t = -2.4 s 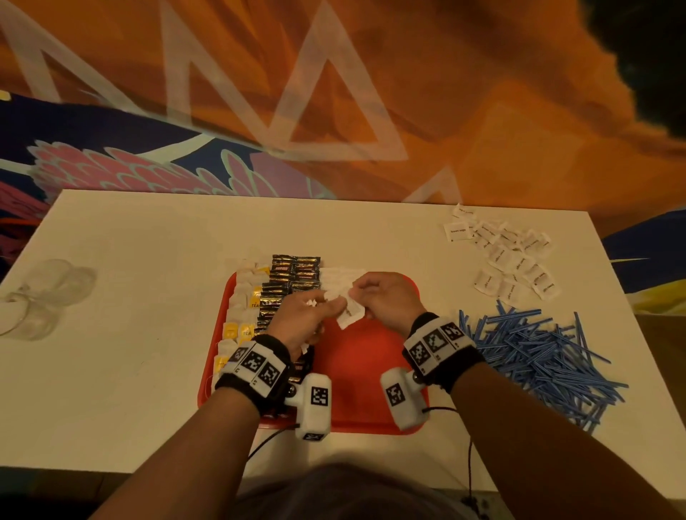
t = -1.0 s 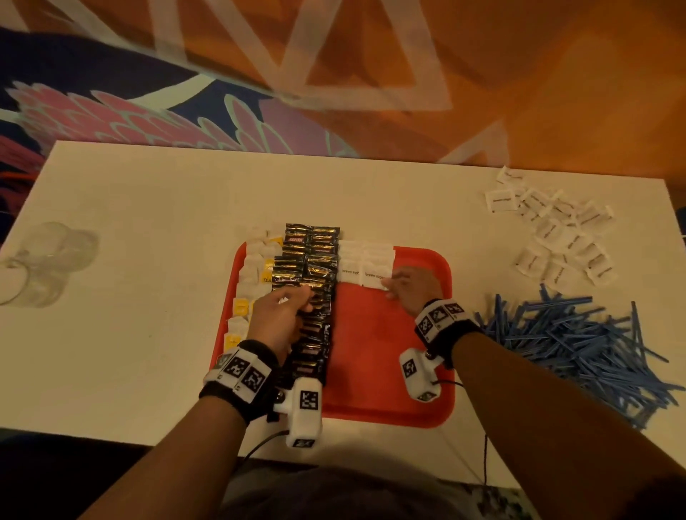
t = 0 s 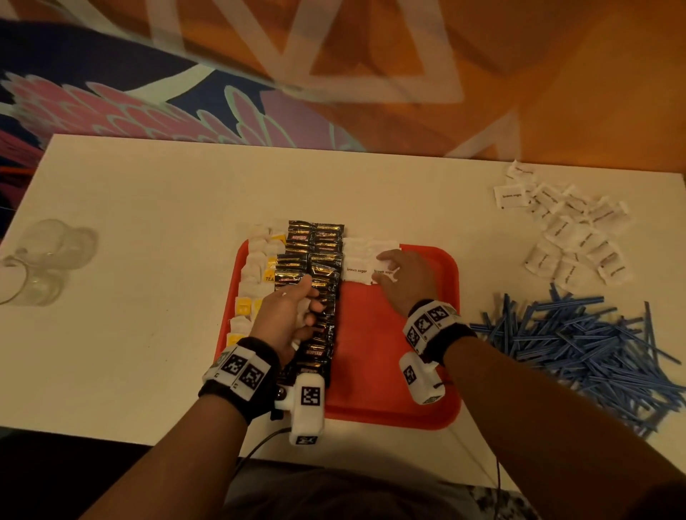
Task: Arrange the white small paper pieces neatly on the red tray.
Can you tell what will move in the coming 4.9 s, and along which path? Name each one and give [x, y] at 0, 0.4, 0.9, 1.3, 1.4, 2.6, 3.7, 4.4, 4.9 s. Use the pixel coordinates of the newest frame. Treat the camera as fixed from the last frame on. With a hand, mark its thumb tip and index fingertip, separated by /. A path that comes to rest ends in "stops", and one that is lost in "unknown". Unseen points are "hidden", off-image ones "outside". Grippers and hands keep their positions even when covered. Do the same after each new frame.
white paper packet: hidden [346, 306] [397, 274] [392, 302] [393, 297] [359, 294] [351, 277] hidden hidden
white paper packet: hidden hidden hidden hidden hidden hidden hidden [336, 309] [400, 288]
small bunch of white packets: [303, 311] [337, 324] [341, 293] hidden hidden hidden hidden [327, 325] [360, 315]
left hand: [310, 276]/[317, 293] [344, 261]/[373, 293] [377, 277]/[380, 284] [379, 279]/[384, 272] [380, 277]/[380, 275] [333, 271]/[335, 278] [272, 293]/[278, 305] [325, 271]/[349, 296] [368, 264]/[387, 285]
right hand: [374, 274]/[376, 260] [345, 307]/[344, 299] [392, 277]/[402, 277] [385, 278]/[392, 275] [389, 273]/[397, 274] [369, 299]/[375, 298] [359, 276]/[358, 274] [339, 315]/[340, 305] [397, 279]/[408, 279]

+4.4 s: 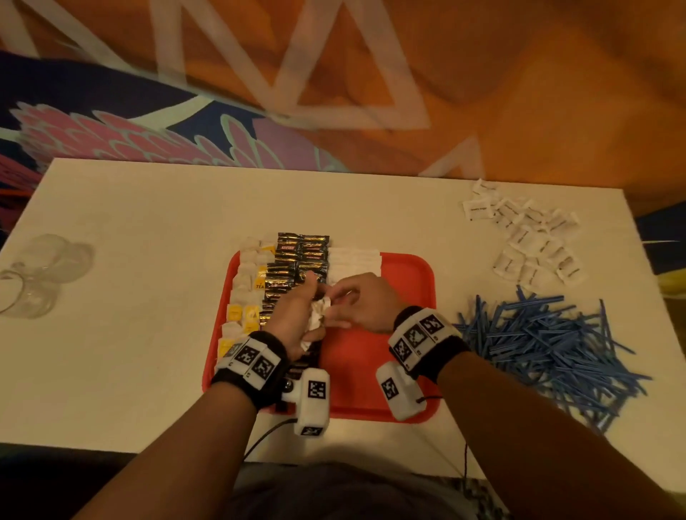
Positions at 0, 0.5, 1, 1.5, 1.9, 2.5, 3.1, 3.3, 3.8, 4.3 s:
white paper packet: [323, 306] [378, 284] [371, 275] [373, 294] [371, 294] [359, 299] [366, 283] stops
small bunch of white packets: [314, 321] [344, 309] hidden hidden hidden hidden hidden hidden hidden [303, 308]
left hand: [312, 271]/[334, 294] [350, 262]/[368, 282] [359, 267]/[359, 267] [368, 277]/[367, 286] [358, 292]/[357, 296] [350, 275]/[351, 288] [302, 286]/[310, 295] [297, 287]/[304, 296] [295, 288]/[301, 295] [302, 277]/[318, 294]
right hand: [325, 311]/[326, 302] [376, 275]/[386, 275] [369, 281]/[373, 277] [380, 266]/[382, 272] [381, 281]/[374, 283] [366, 297]/[369, 299] [374, 283]/[378, 281] [373, 281]/[380, 285] [362, 284]/[357, 276] [358, 280]/[357, 271]

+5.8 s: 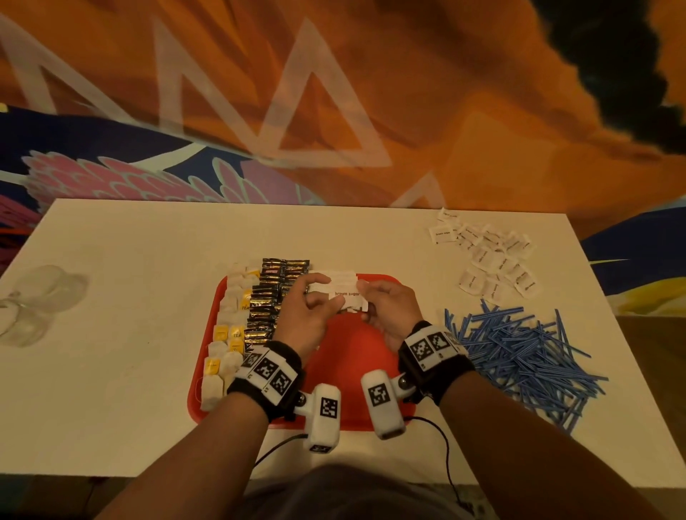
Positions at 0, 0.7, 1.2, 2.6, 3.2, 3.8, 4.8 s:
white paper packet: [348, 297] [352, 303] [344, 303] [320, 307] [316, 307] hidden hidden
white paper packet: hidden hidden hidden hidden hidden [311, 309] [344, 310]
left hand: [340, 298]/[329, 283] [335, 301]/[343, 283] [328, 302]/[338, 282] [241, 325]/[249, 307] [240, 325]/[245, 314] [304, 315]/[312, 288] [327, 298]/[334, 300]
right hand: [357, 283]/[356, 289] [352, 313]/[352, 309] [352, 291]/[351, 294] [329, 306]/[340, 308] [321, 314]/[314, 301] [314, 311]/[318, 307] [358, 325]/[355, 308]

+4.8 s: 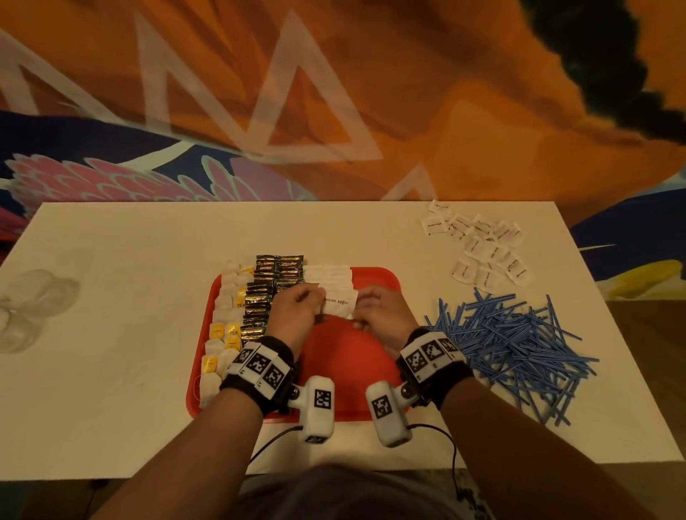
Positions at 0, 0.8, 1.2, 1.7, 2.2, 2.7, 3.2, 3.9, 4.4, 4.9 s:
handful of white packets: hidden hidden hidden hidden hidden hidden hidden [487, 260] [477, 259] [441, 270]
left hand: [322, 291]/[329, 292] [324, 300]/[330, 283] [310, 308]/[316, 291] [265, 321]/[272, 306] [260, 314]/[268, 297] [291, 304]/[299, 291] [447, 291]/[446, 274] [476, 274]/[478, 265] [476, 267]/[471, 263] [435, 286]/[445, 268]
right hand: [354, 316]/[350, 300] [344, 303]/[348, 288] [343, 315]/[348, 309] [343, 302]/[349, 301] [337, 304]/[329, 297] [351, 305]/[351, 293] [451, 334]/[450, 326] [495, 352]/[492, 341] [498, 338]/[499, 333] [441, 284]/[452, 273]

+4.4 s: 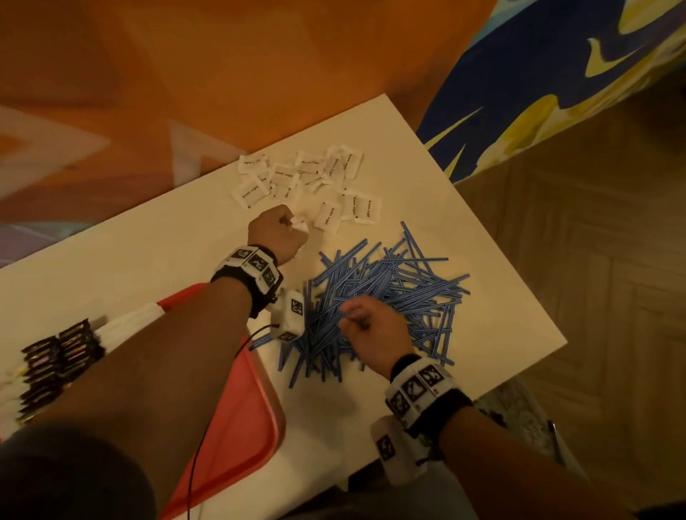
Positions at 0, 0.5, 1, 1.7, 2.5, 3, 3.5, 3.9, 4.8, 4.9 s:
white paper packet: hidden hidden hidden hidden [35, 454] [74, 404] [73, 417] [43, 431] [112, 389] [119, 385]
handful of white packets: [299, 224] [194, 305] [47, 449] outside [34, 470] [72, 453] [51, 471] [31, 485] hidden hidden
left hand: [303, 233]/[292, 233] [203, 324]/[207, 293] [57, 402]/[73, 409] outside [15, 425]/[42, 422] [71, 393]/[65, 403] [46, 402]/[57, 401] [17, 418]/[28, 411] outside outside
right hand: [342, 319]/[340, 313] [191, 331]/[206, 305] [41, 461]/[26, 467] outside [30, 405]/[24, 420] [87, 404]/[102, 388] [83, 377]/[87, 381] [55, 410]/[79, 391] [135, 382]/[141, 373] [136, 379]/[150, 373]

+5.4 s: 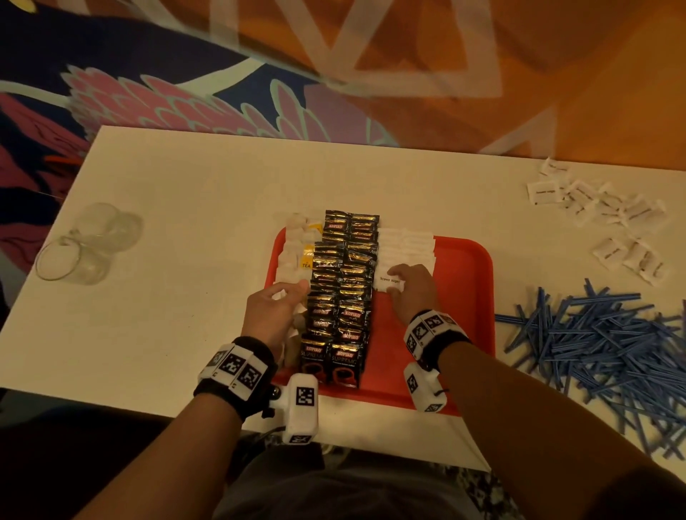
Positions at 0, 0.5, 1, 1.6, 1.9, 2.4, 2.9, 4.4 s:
white paper packet: hidden hidden [419, 284] [446, 276] [444, 283] [422, 296] [417, 291] hidden
handful of white packets: hidden [347, 306] [394, 307] [418, 306] [412, 310] [388, 324] [335, 295] [384, 307]
left hand: [306, 281]/[310, 290] [346, 256]/[363, 288] [405, 255]/[418, 281] [440, 274]/[434, 273] [442, 280]/[436, 273] [417, 265]/[416, 278] [361, 279]/[362, 292] [381, 250]/[399, 293]
right hand: [393, 290]/[389, 275] [363, 291]/[369, 283] [432, 288]/[443, 279] [453, 294]/[470, 268] [463, 268]/[461, 268] [429, 293]/[434, 290] [422, 290]/[430, 290] [387, 293]/[393, 292]

